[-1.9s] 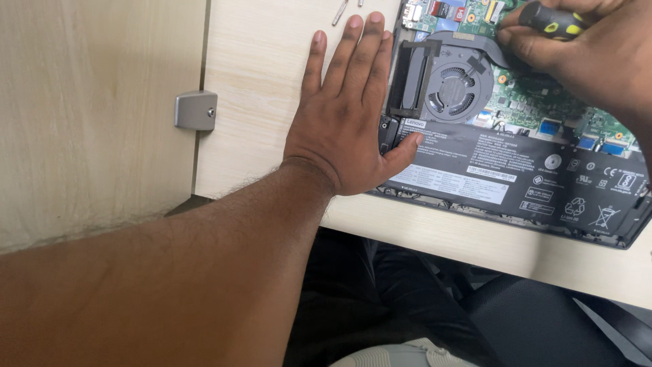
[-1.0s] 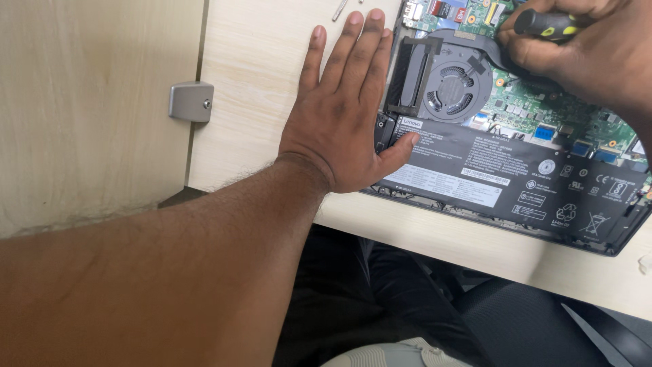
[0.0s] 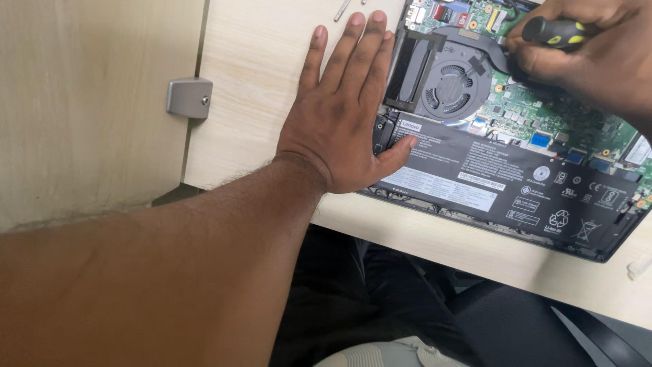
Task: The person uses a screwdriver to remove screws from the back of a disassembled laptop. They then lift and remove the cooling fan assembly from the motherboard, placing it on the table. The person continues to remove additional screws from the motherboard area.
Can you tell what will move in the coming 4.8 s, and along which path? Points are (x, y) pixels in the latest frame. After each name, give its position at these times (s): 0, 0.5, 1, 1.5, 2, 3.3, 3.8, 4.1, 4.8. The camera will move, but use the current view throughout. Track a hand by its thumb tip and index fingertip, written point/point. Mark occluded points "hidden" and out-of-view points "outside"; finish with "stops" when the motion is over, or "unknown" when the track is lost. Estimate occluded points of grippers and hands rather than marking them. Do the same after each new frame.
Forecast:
black and yellow screwdriver: (559, 34) (573, 66) (538, 80) (553, 76) (638, 74) (618, 126) (630, 105) outside (626, 110)
black cooling fan with heat pipe: (452, 81) (449, 81) (448, 83) (457, 82) (540, 66) (576, 100) (572, 115) (623, 115) (406, 114)
left hand: (407, 136)/(382, 36) (405, 136)/(380, 36) (405, 136)/(380, 35) (406, 133)/(378, 35) (406, 132)/(377, 35) (411, 122)/(394, 18) (499, 122)/outside (507, 157)/outside (408, 151)/(347, 64)
right hand: (512, 46)/(515, 40) (527, 66)/(537, 56) (513, 87)/(517, 60) (523, 80)/(527, 57) (604, 81)/(604, 72) (586, 142)/(613, 101) (601, 132)/(626, 73) (631, 103)/outside (582, 132)/(599, 56)

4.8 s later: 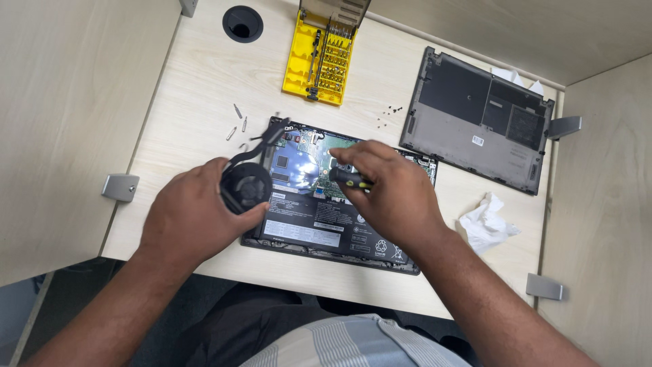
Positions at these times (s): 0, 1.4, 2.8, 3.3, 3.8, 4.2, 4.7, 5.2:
black and yellow screwdriver: (352, 179) (401, 225) (369, 237) (382, 218) (379, 234) (395, 225) (397, 231) (389, 230)
black cooling fan with heat pipe: (246, 183) (217, 187) (223, 179) stops
left hand: (265, 213)/(222, 165) (241, 209)/(198, 213) (285, 222)/(258, 164) (288, 211)/(264, 156) (298, 236)/(277, 180) (334, 238)/(315, 216) (373, 263)/(361, 250) (364, 255)/(353, 249)
right hand: (341, 191)/(334, 158) (380, 224)/(378, 207) (359, 238)/(344, 232) (384, 219)/(365, 223) (383, 207)/(372, 216) (409, 195)/(397, 207) (418, 204)/(401, 209) (410, 205)/(398, 214)

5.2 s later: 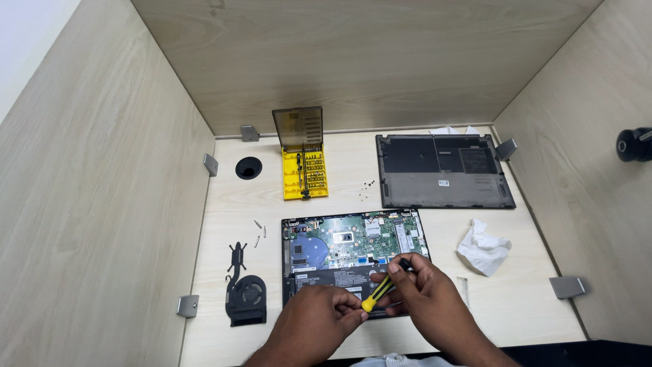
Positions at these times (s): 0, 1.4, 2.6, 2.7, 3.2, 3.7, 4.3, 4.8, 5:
black and yellow screwdriver: (381, 291) (529, 250) (418, 238) (404, 238) (364, 237) (369, 233) (361, 235) (366, 232) (368, 237)
left hand: (364, 319)/(357, 317) (327, 151)/(339, 113) (327, 231)/(341, 233) (322, 254)/(327, 242) (331, 317)/(301, 256) (327, 322)/(305, 257) (326, 320)/(315, 255) stops
right hand: (391, 263)/(387, 273) (610, 179)/(591, 188) (430, 202)/(403, 213) (410, 211)/(390, 221) (374, 218)/(372, 227) (375, 230)/(376, 227) (369, 233)/(370, 229) (373, 227)/(373, 226) (375, 231)/(375, 228)

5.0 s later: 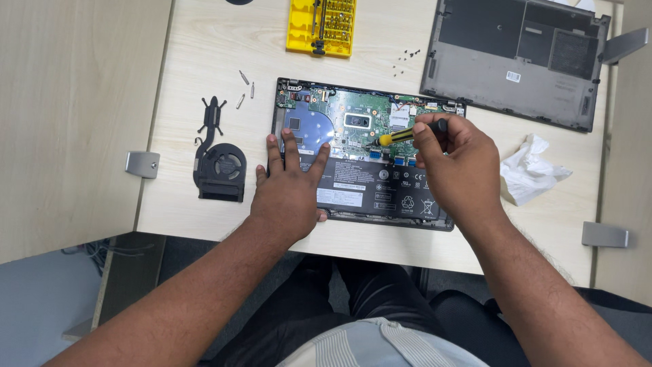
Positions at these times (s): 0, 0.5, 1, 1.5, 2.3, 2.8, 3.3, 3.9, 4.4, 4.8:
black and yellow screwdriver: (403, 135) (383, 144) (378, 144) (371, 145) (362, 135) (362, 142) stops
right hand: (418, 128)/(416, 125) (393, 140)/(395, 135) (387, 140)/(389, 134) (374, 147)/(381, 134) (369, 138)/(372, 125) (351, 144)/(374, 131) (341, 160)/(358, 120) (338, 153)/(352, 120) (347, 147)/(350, 118) (358, 139)/(359, 124)

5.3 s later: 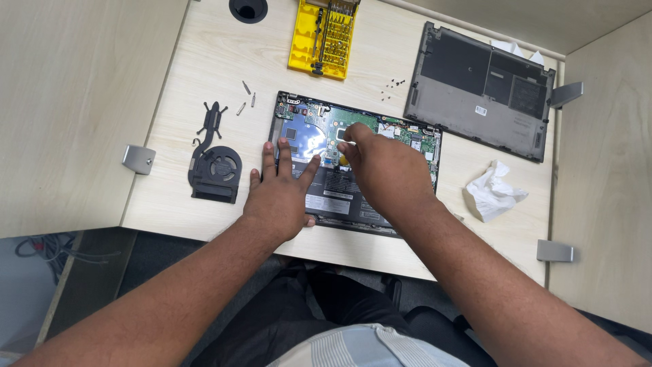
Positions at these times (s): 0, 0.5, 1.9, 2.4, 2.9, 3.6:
black and yellow screwdriver: (347, 155) (354, 151) (358, 147) (356, 152) (352, 154) (413, 137)
right hand: (340, 150)/(352, 139) (340, 157)/(349, 131) (339, 154)/(350, 113) (343, 168)/(349, 116) (349, 162)/(349, 123) (418, 109)/(425, 85)

